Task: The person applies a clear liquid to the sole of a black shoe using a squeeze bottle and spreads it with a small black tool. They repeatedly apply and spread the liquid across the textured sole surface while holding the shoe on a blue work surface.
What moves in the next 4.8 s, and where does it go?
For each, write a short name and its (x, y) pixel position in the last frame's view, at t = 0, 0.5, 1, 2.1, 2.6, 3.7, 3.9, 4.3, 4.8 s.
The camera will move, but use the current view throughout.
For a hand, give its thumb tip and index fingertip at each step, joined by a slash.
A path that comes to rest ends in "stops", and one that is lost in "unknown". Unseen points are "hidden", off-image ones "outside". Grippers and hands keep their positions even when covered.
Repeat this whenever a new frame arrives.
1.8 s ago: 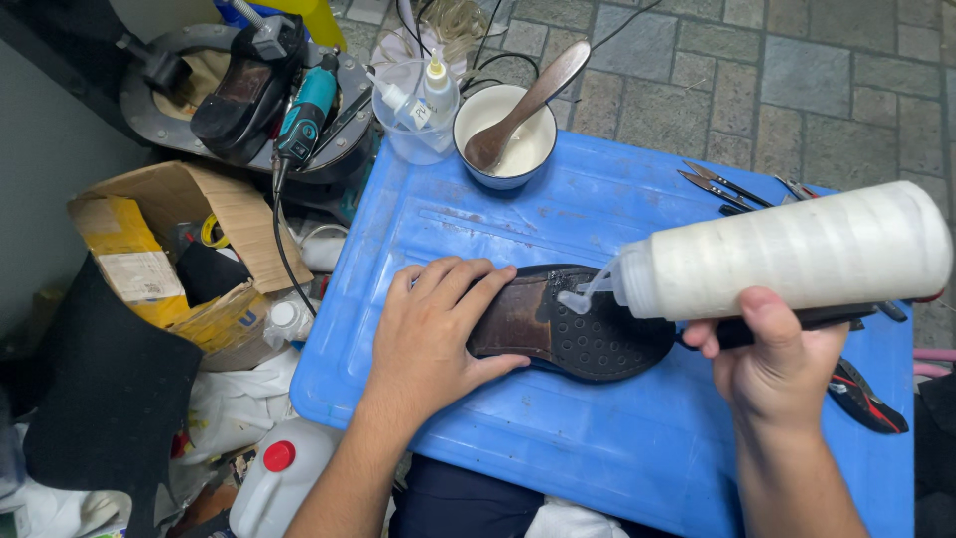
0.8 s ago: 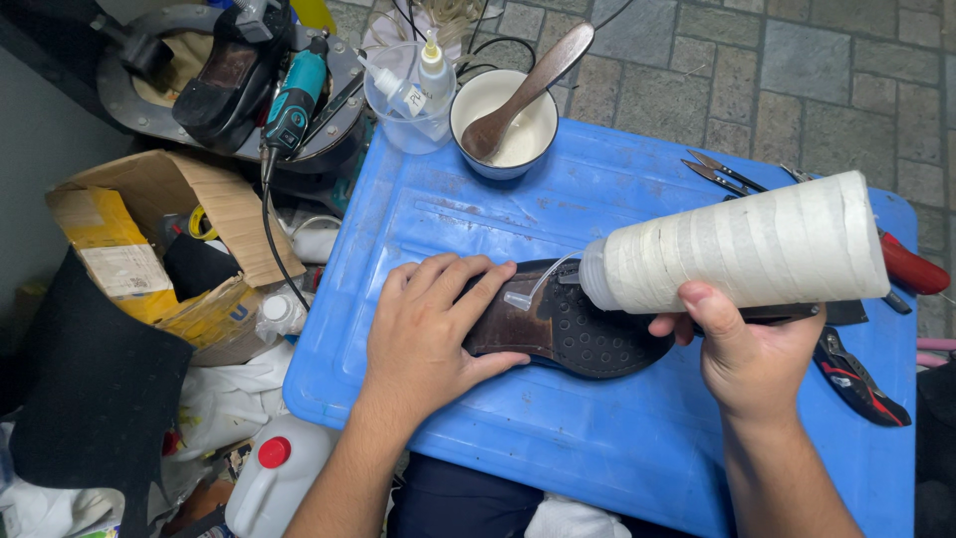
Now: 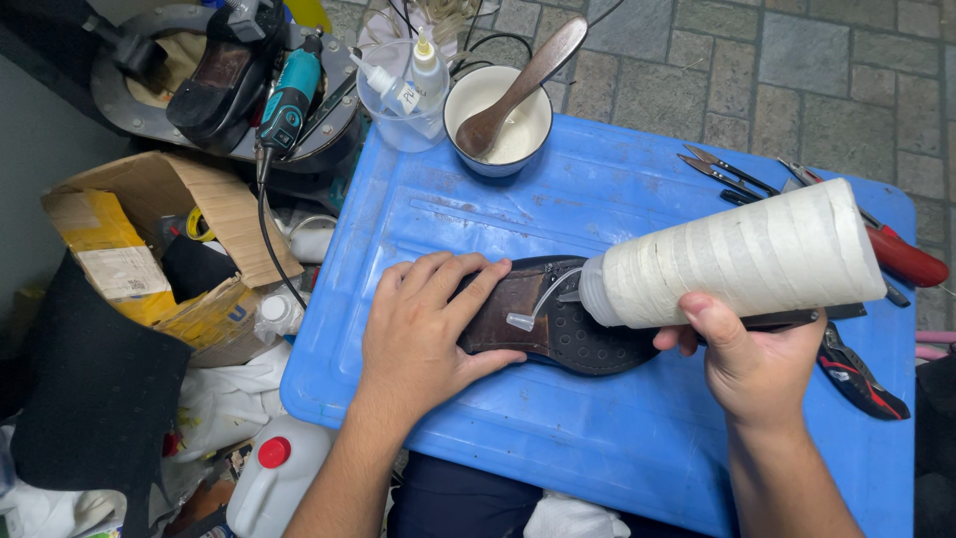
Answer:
large white squeeze bottle: (732, 260) (734, 270) (736, 279) (810, 313) (821, 297) stops
small black brush: (759, 320) (759, 329) (758, 336) (750, 405) (718, 429) (654, 308) (651, 306) stops
right hand: (692, 293)/(700, 268) (696, 302)/(703, 271) (698, 311)/(705, 281) (847, 314)/(718, 302) (784, 362)/(710, 368) (630, 293)/(634, 280) (628, 291)/(628, 278) (624, 284)/(624, 271) (620, 290)/(618, 274)

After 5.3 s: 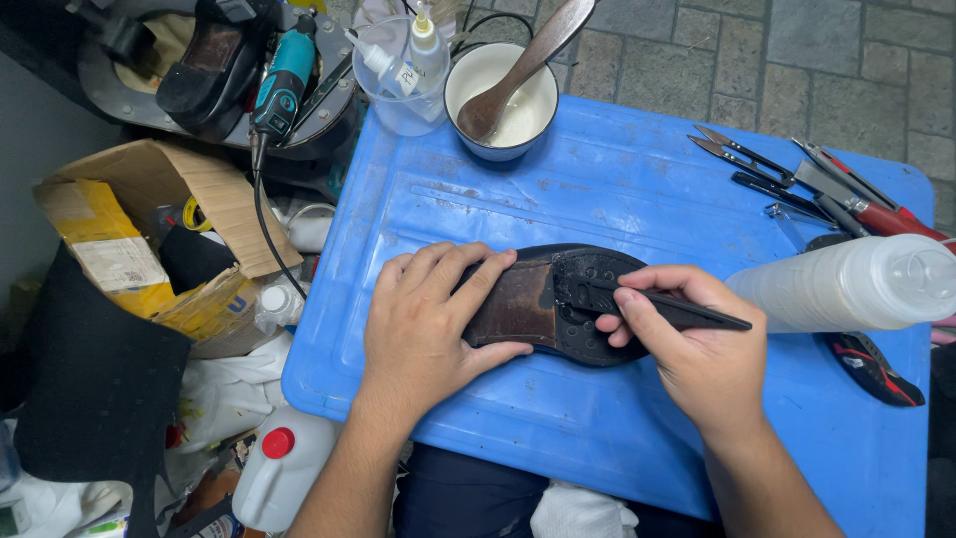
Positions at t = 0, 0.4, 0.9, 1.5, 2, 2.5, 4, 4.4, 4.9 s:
small black brush: (654, 306) (659, 308) (655, 301) (653, 340) (652, 352) (653, 371) (660, 376) (666, 368) (649, 381)
right hand: (627, 293)/(626, 279) (629, 294)/(627, 280) (629, 291)/(625, 276) (628, 329)/(625, 312) (622, 340)/(623, 327) (622, 353)/(627, 340) (631, 359)/(637, 348) (634, 354)/(639, 341) (619, 364)/(628, 354)

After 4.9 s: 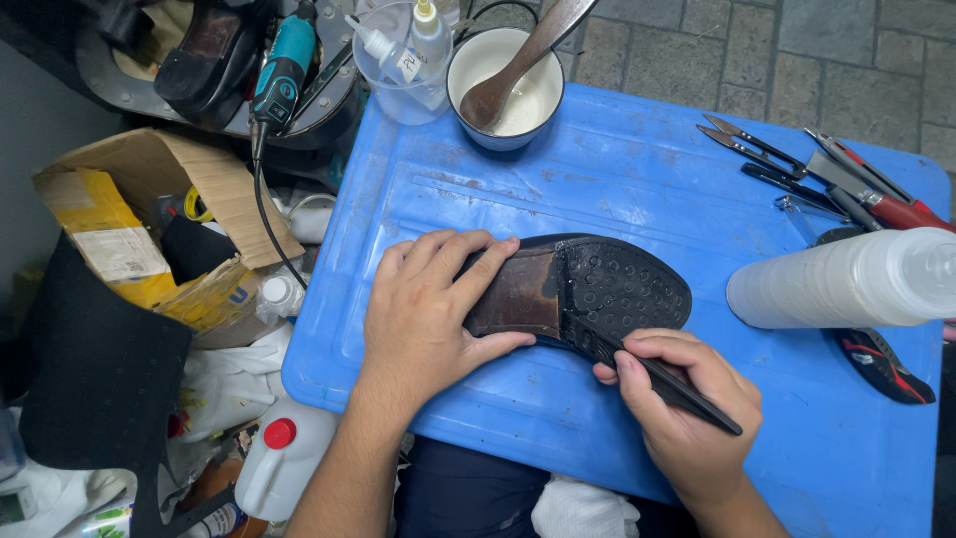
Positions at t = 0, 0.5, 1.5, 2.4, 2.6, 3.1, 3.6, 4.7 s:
small black brush: (654, 374) (660, 375) (662, 311) (667, 295) (663, 270) (691, 325) (703, 357) (669, 319)
right hand: (623, 357)/(633, 346) (628, 352)/(638, 341) (631, 299)/(632, 284) (632, 285)/(631, 271) (631, 261)/(634, 249) (659, 308)/(664, 292) (665, 337)/(674, 324) (642, 304)/(649, 285)

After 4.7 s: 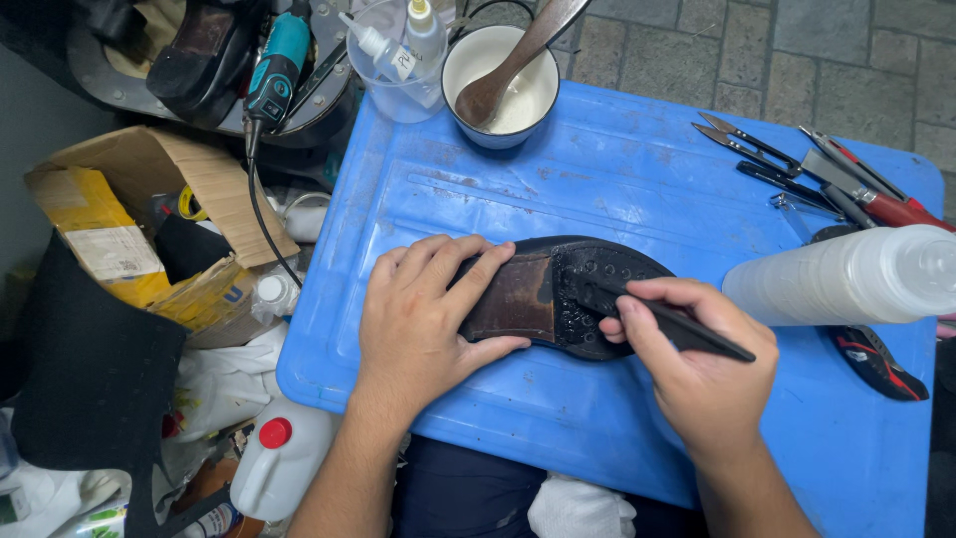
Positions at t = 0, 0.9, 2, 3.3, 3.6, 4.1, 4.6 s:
small black brush: (665, 320) (668, 321) (676, 340) (646, 395) (647, 390) (667, 396) (690, 371)
right hand: (638, 305)/(644, 287) (651, 304)/(661, 287) (643, 320)/(657, 305) (617, 373)/(637, 361) (617, 367)/(637, 354) (631, 368)/(653, 358) (652, 347)/(671, 334)

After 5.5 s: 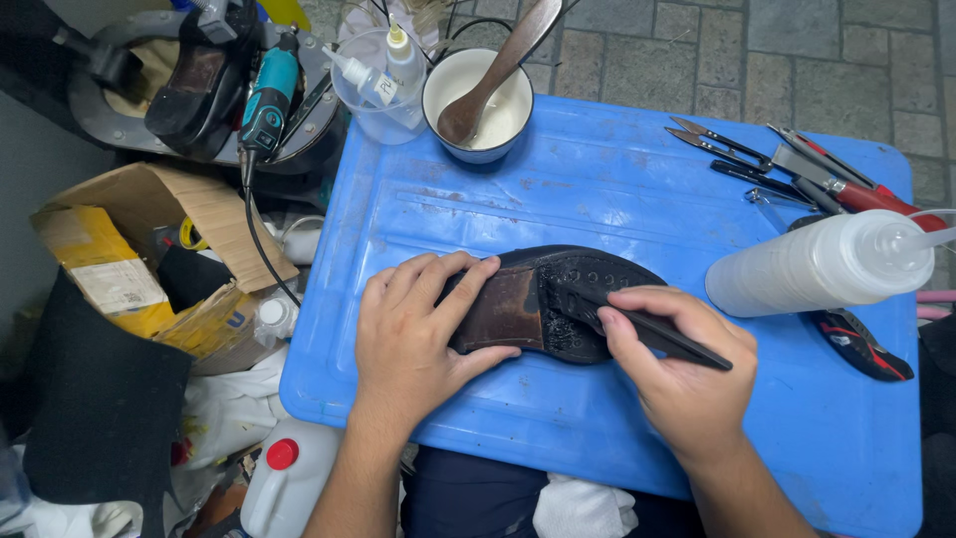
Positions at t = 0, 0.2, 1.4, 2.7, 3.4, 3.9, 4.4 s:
small black brush: (639, 326) (634, 300) (632, 353) (691, 349) (664, 315) (665, 298) (700, 351)
right hand: (611, 313)/(625, 295) (605, 292)/(615, 274) (599, 337)/(613, 323) (672, 333)/(676, 317) (645, 297)/(646, 286) (642, 283)/(644, 272) (685, 332)/(689, 323)

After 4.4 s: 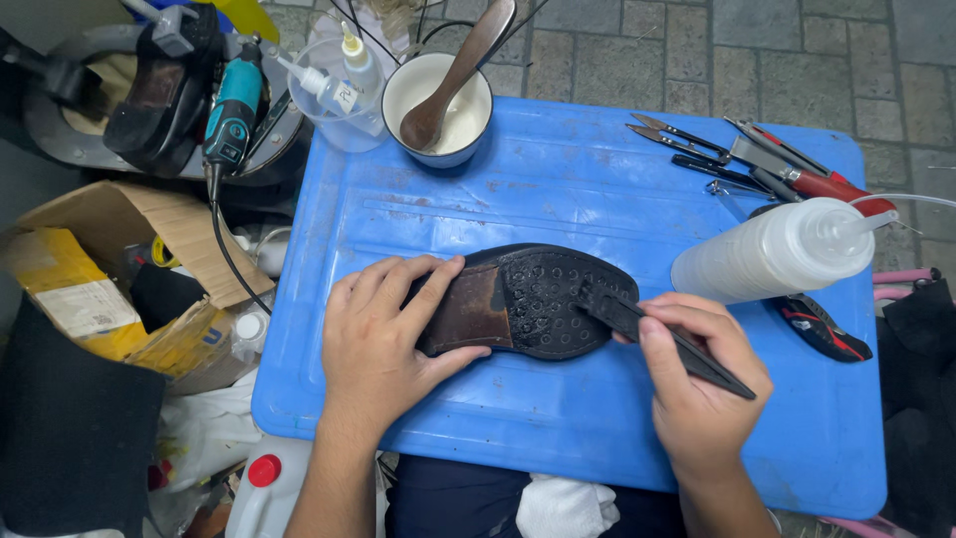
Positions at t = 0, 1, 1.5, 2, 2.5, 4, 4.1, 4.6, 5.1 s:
black shoe with textured sole: (491, 303) (557, 300) (596, 265) (587, 233) stops
large white squeeze bottle: (771, 254) (771, 254) (771, 254) (771, 254) (771, 254) (741, 240) (737, 238) (730, 243) (723, 254)
small black brush: (665, 341) (737, 418) (675, 362) (646, 340) (741, 413) (740, 309) (737, 308) (732, 313) (727, 321)
left hand: (484, 353)/(455, 259) (477, 289)/(546, 198) (533, 227)/(592, 122) (543, 205)/(540, 185) (552, 218)/(532, 192) (542, 236)/(553, 200) stops
right hand: (650, 323)/(653, 314) (687, 412)/(674, 361) (618, 367)/(641, 319) (595, 334)/(626, 299) (856, 335)/(697, 305) (698, 263)/(744, 200) (694, 259)/(724, 206) (686, 261)/(734, 199) (682, 276)/(721, 216)

